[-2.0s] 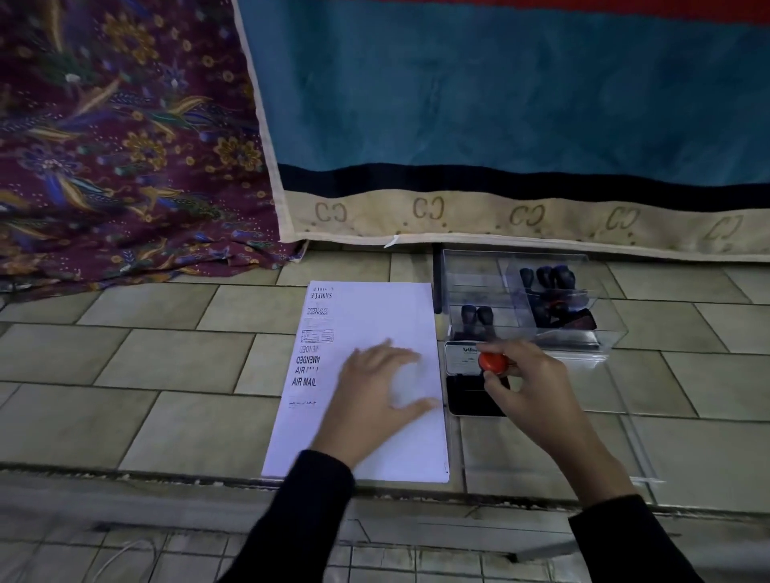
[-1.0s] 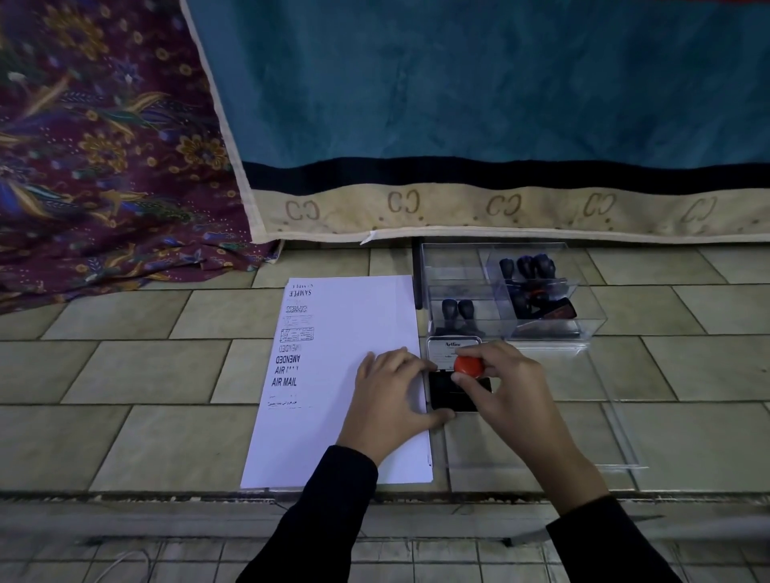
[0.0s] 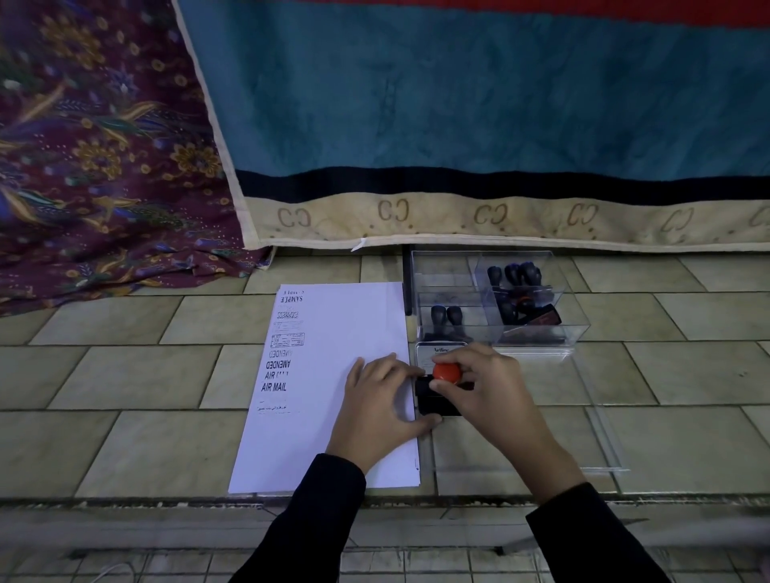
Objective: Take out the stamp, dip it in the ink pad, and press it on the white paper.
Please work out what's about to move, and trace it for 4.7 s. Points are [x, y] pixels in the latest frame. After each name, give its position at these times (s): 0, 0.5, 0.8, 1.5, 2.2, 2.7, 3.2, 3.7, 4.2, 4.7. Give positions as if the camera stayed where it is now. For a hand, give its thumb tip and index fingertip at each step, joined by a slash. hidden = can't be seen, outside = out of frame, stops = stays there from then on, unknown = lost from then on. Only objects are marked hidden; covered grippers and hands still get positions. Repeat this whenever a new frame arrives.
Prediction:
red-topped rubber stamp: [446, 377] [448, 381] [448, 380] [369, 380] [260, 408] [254, 416] [257, 413] [348, 312] [453, 299] [449, 307]
left hand: [441, 414]/[423, 370] [442, 415]/[424, 369] [445, 416]/[424, 368] [250, 348]/[260, 333] [265, 369]/[270, 347] stops
right hand: [431, 385]/[432, 360] [430, 390]/[431, 363] [432, 389]/[432, 359] [361, 384]/[365, 350] [252, 407]/[251, 380] [253, 413]/[246, 393] [253, 415]/[245, 399] [344, 312]/[362, 287] [448, 284]/[455, 280] [443, 297]/[448, 293]

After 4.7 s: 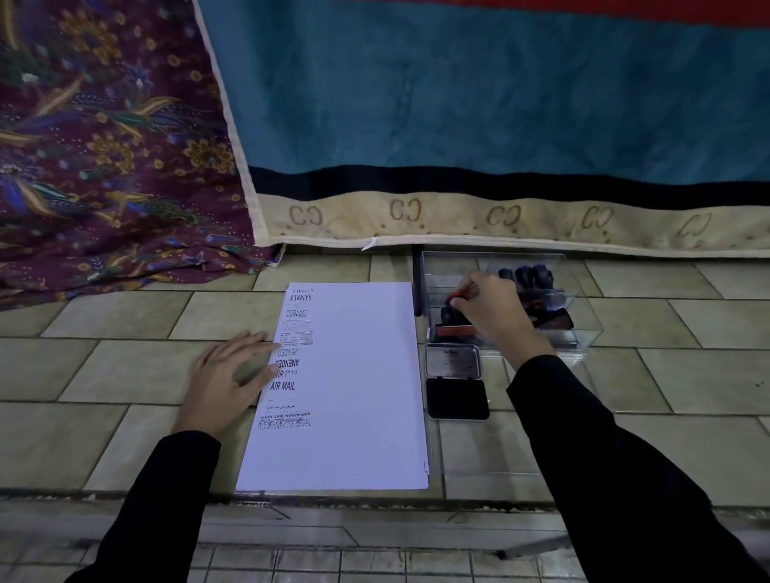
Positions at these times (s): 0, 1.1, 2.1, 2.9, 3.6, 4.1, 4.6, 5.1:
light-blue-topped rubber stamp: [507, 278] [506, 278] [461, 362] [458, 384] [454, 368] [278, 417] [263, 427] [293, 393]
left hand: [277, 365]/[281, 345] [274, 364]/[280, 348] [455, 416]/[432, 362] [457, 419]/[435, 373] [390, 354]/[382, 331] [280, 364]/[283, 349] stops
right hand: [453, 298]/[458, 295] [503, 276]/[507, 280] [453, 368]/[449, 336] [453, 387]/[449, 368] [446, 371]/[447, 343] [272, 414]/[271, 400] [259, 423]/[259, 408] [291, 392]/[291, 374]

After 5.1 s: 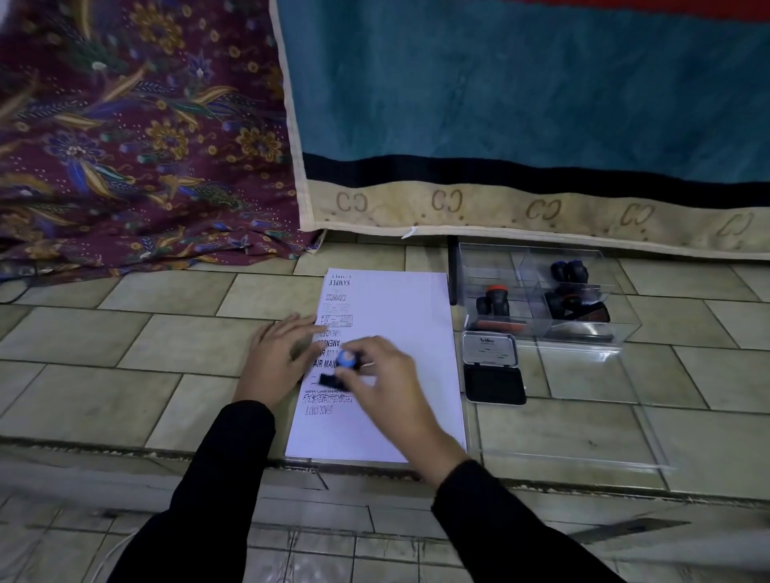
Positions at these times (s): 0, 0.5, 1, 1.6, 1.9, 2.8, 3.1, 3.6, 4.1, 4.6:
light-blue-topped rubber stamp: [343, 368] [511, 356] [525, 322] [526, 289] [521, 299] [517, 305] stops
dark-blue-topped FRAGILE rubber stamp: [575, 272] [575, 272] [575, 272] [575, 272] [575, 272] [575, 269] [574, 267] [498, 317] [500, 366] [504, 371]
left hand: [323, 341]/[325, 331] [374, 336]/[374, 322] [478, 392]/[451, 345] [482, 391]/[459, 353] [482, 391]/[460, 353] [475, 380]/[458, 351] [486, 395]/[463, 349] [485, 402]/[463, 359] [483, 399]/[461, 359] [482, 393]/[462, 356]
right hand: [340, 366]/[341, 350] [508, 358]/[509, 336] [519, 321]/[530, 301] [527, 285]/[520, 285] [525, 290]/[525, 285] [566, 270]/[584, 276] [576, 265]/[588, 262] [485, 319]/[500, 300] [495, 370]/[490, 348] [495, 370]/[493, 357]

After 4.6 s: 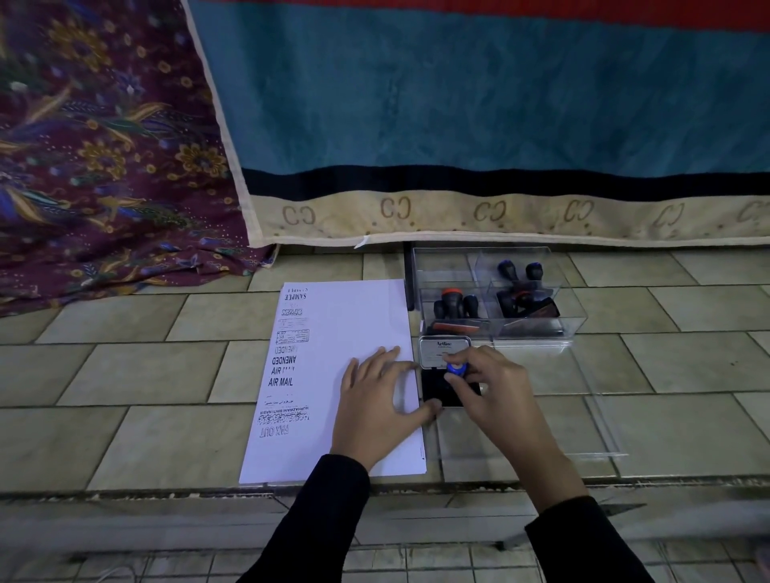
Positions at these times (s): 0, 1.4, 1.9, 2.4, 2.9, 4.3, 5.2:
dark-blue-topped FRAGILE rubber stamp: [456, 375] [260, 430] [390, 360] [451, 370] [451, 378] [255, 447] [408, 292]
left hand: [437, 398]/[418, 363] [281, 362]/[287, 349] [282, 361]/[287, 346] [280, 360]/[289, 347] [280, 361]/[288, 347] [285, 363]/[287, 347] [284, 361]/[284, 352]
right hand: [448, 374]/[445, 362] [255, 430]/[259, 416] [386, 360]/[391, 340] [445, 372]/[448, 357] [443, 380]/[446, 371] [253, 440]/[255, 433] [411, 288]/[422, 274]

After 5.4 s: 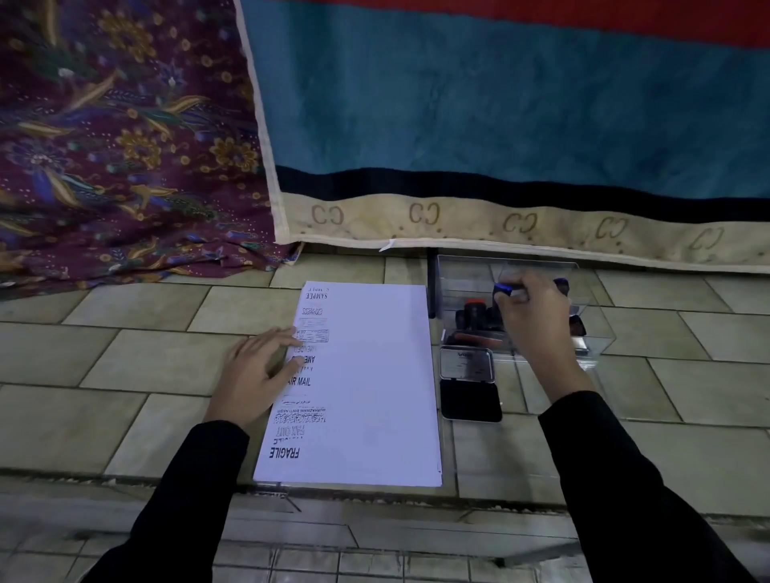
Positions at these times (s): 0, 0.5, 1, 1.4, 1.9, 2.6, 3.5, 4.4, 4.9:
dark-blue-topped FRAGILE rubber stamp: [505, 297] [495, 304] [499, 318] stops
purple-topped SAMPLE rubber stamp: [532, 286] [532, 286] [532, 282] [533, 280] [533, 267] [485, 376] [480, 381] [317, 443] [343, 415]
left hand: [300, 359]/[302, 348] [300, 358]/[303, 346] [299, 355]/[301, 341] [321, 334]/[323, 316] [472, 425]/[439, 350] [465, 417]/[441, 362] [390, 338]/[387, 326] [298, 362]/[304, 344] [299, 364]/[304, 344]
right hand: [500, 292]/[501, 281] [490, 298]/[488, 295] [519, 284]/[511, 293] [538, 275]/[540, 280] [530, 261]/[541, 248] [476, 379]/[477, 350] [470, 387]/[468, 361] [310, 446]/[308, 415] [336, 421]/[338, 396]

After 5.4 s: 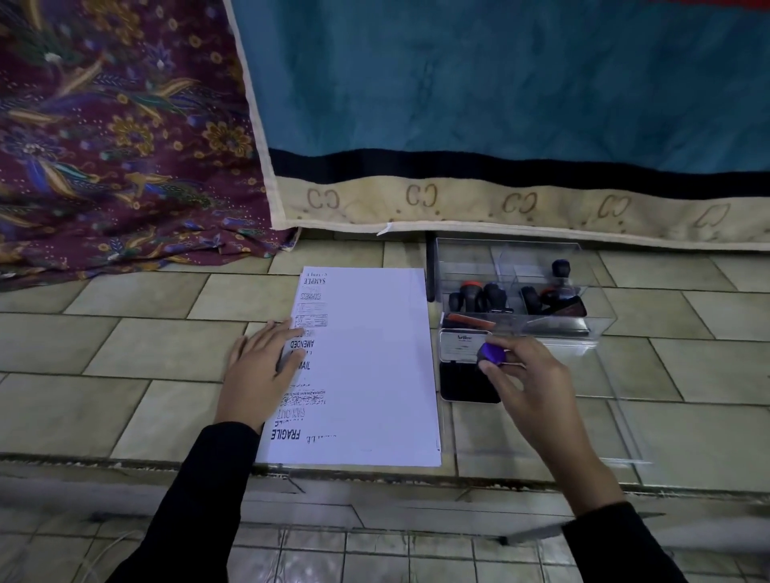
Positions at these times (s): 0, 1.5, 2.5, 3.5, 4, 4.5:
purple-topped SAMPLE rubber stamp: [490, 358] [319, 408] [342, 371] [449, 267] stops
right hand: [482, 364]/[482, 340] [310, 408]/[308, 379] [335, 376]/[335, 349] [462, 255]/[454, 254] [563, 268]/[564, 269] [555, 261]/[560, 253]

